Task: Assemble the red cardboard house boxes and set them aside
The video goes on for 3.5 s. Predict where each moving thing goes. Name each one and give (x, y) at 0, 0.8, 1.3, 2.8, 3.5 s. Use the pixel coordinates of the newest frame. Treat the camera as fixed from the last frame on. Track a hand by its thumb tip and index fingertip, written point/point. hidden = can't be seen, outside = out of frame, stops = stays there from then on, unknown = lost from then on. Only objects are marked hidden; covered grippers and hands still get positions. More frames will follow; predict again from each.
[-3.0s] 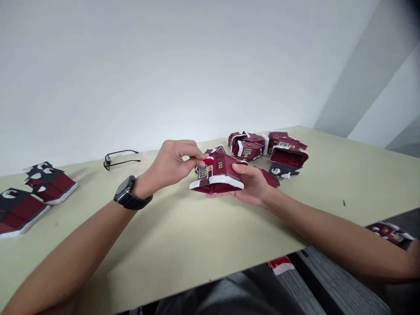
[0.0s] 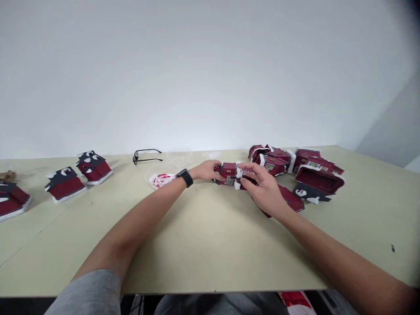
red cardboard house with dark roof: (229, 174) (231, 181) (231, 181) (236, 176) (237, 178)
left hand: (227, 181)/(225, 172) (175, 177)/(169, 174) (167, 177)/(164, 173) (228, 164)/(232, 173) (229, 164)/(230, 176)
right hand: (238, 178)/(237, 168) (225, 185)/(231, 174) (226, 184)/(232, 173) (234, 173)/(230, 172) (236, 172)/(230, 170)

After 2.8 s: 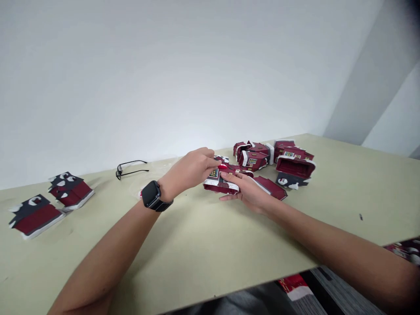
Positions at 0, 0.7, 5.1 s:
red cardboard house with dark roof: (221, 176) (222, 177) (2, 251)
red cardboard house with dark roof: (270, 187) (270, 187) (246, 201)
left hand: (212, 166)/(217, 174) (213, 165)/(216, 177) (157, 192)/(155, 191)
right hand: (219, 173)/(216, 173) (220, 171)/(216, 170) (236, 189)/(237, 188)

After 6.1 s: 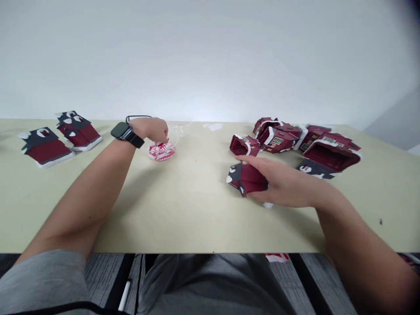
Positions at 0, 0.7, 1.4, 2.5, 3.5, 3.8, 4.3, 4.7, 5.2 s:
red cardboard house with dark roof: (251, 180) (262, 143) (265, 141) (259, 144) (255, 148) (253, 150) (247, 151) (234, 160) (124, 178)
right hand: (248, 192)/(235, 157) (262, 136)/(242, 135) (266, 158)/(253, 131) (269, 162)/(253, 131) (263, 171)/(249, 135) (260, 172)/(246, 134) (254, 172)/(244, 133) (237, 181)/(232, 143) (243, 157)/(228, 145)

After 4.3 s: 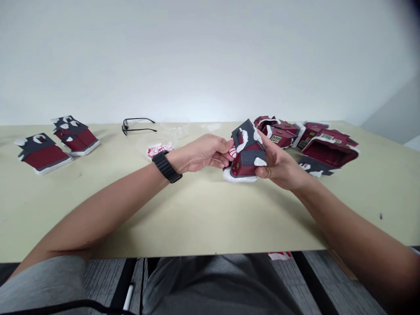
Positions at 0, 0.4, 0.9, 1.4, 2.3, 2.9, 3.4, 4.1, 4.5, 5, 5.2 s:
red cardboard house with dark roof: (245, 152) (232, 162) (124, 182) (95, 171) (43, 149) stops
red cardboard house with dark roof: hidden hidden (244, 144) (244, 144) (242, 148) (242, 156) (237, 158) (238, 161) (239, 163) (244, 149) (242, 147)
left hand: (235, 154)/(229, 154) (245, 149)/(240, 136) (124, 180)/(133, 157) unknown
right hand: (253, 173)/(242, 133) (237, 182)/(231, 144) (241, 158)/(226, 146) (241, 153)/(224, 150) (243, 151)/(241, 149) (247, 148)/(240, 147) (236, 159)/(232, 161) unknown

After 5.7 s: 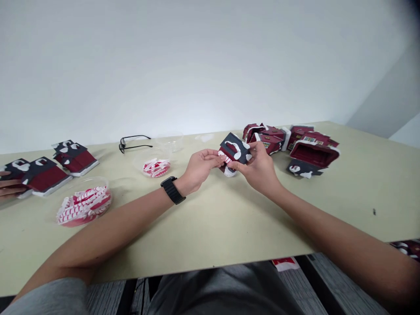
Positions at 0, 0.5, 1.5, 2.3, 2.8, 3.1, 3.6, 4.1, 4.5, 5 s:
left hand: (229, 158)/(222, 156) (228, 159)/(220, 158) (228, 156)/(220, 155) (229, 155)/(223, 155) (229, 154)/(224, 155) (229, 153)/(223, 154) (225, 150)/(221, 152) (226, 153)/(223, 154) (228, 154)/(221, 157) (230, 154)/(215, 161)

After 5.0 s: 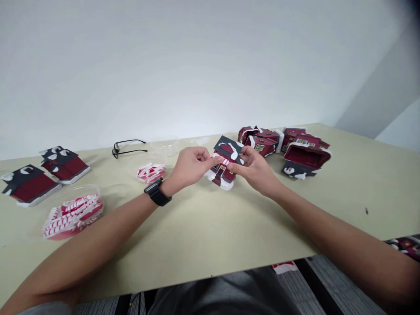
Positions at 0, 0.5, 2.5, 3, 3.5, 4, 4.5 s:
red cardboard house with dark roof: (226, 162) (222, 170) hidden outside outside stops
clear plastic bowl of red-and-white striped pieces: (73, 214) (73, 214) (73, 214) (73, 214) (75, 214) (127, 147) (139, 151)
left hand: (225, 158)/(210, 166) (227, 168)/(225, 162) unknown
right hand: (224, 164)/(233, 155) (223, 171)/(223, 164) (230, 157)/(221, 157) (231, 155)/(222, 156) (229, 156)/(220, 159) stops

